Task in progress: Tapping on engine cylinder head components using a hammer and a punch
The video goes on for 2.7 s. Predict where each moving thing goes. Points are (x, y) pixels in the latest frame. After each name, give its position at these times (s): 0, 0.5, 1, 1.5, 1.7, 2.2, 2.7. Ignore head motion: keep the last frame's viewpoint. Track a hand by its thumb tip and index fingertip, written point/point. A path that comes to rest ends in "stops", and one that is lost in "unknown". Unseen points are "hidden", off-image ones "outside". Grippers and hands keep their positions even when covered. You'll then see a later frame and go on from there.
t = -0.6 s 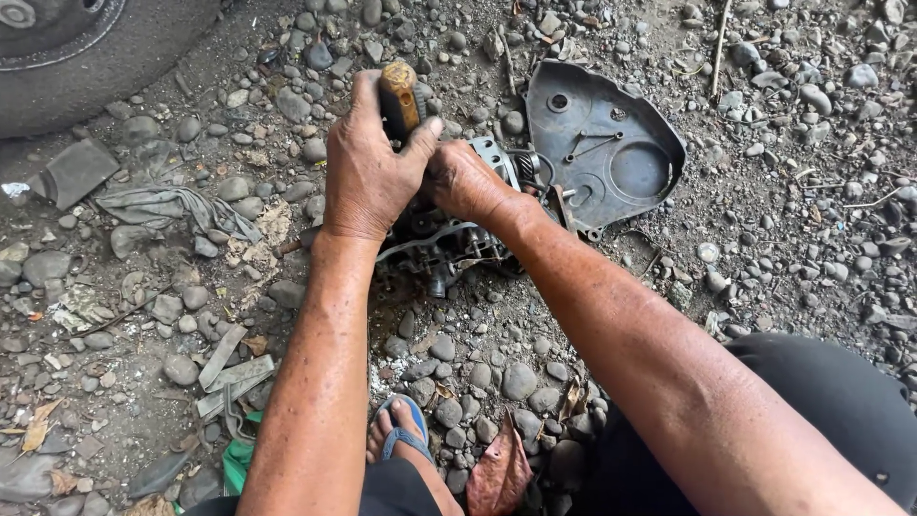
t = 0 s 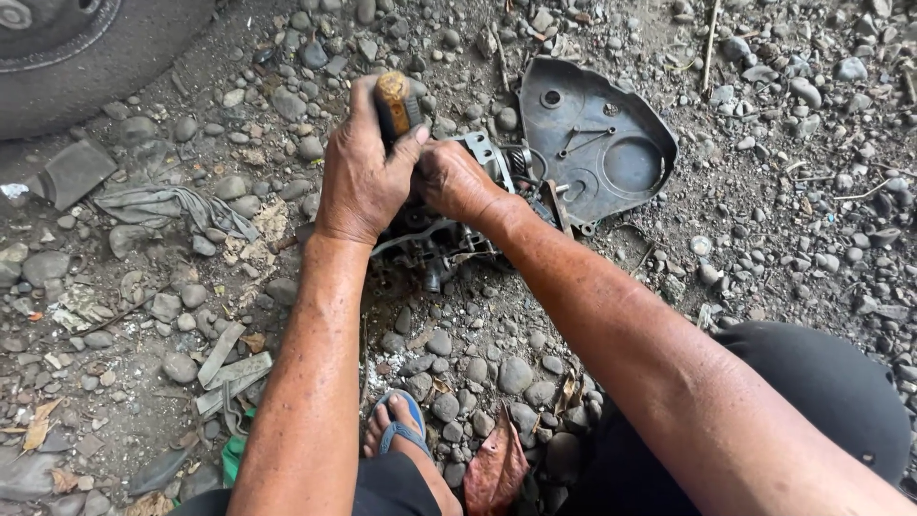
yellow and black handled screwdriver: (396, 106) (398, 114) (408, 120) (394, 117) (398, 115) (409, 115) (426, 119)
left hand: (423, 127)/(405, 93) (432, 134)/(402, 90) (440, 136)/(407, 90) (428, 136)/(390, 99) (435, 132)/(398, 90) (430, 141)/(410, 97) (446, 145)/(427, 91)
right hand: (416, 175)/(420, 183) (398, 180)/(418, 180) (398, 181)/(417, 178) (414, 184)/(417, 182) (408, 190)/(417, 187) (403, 180)/(418, 178) (402, 178)/(413, 178)

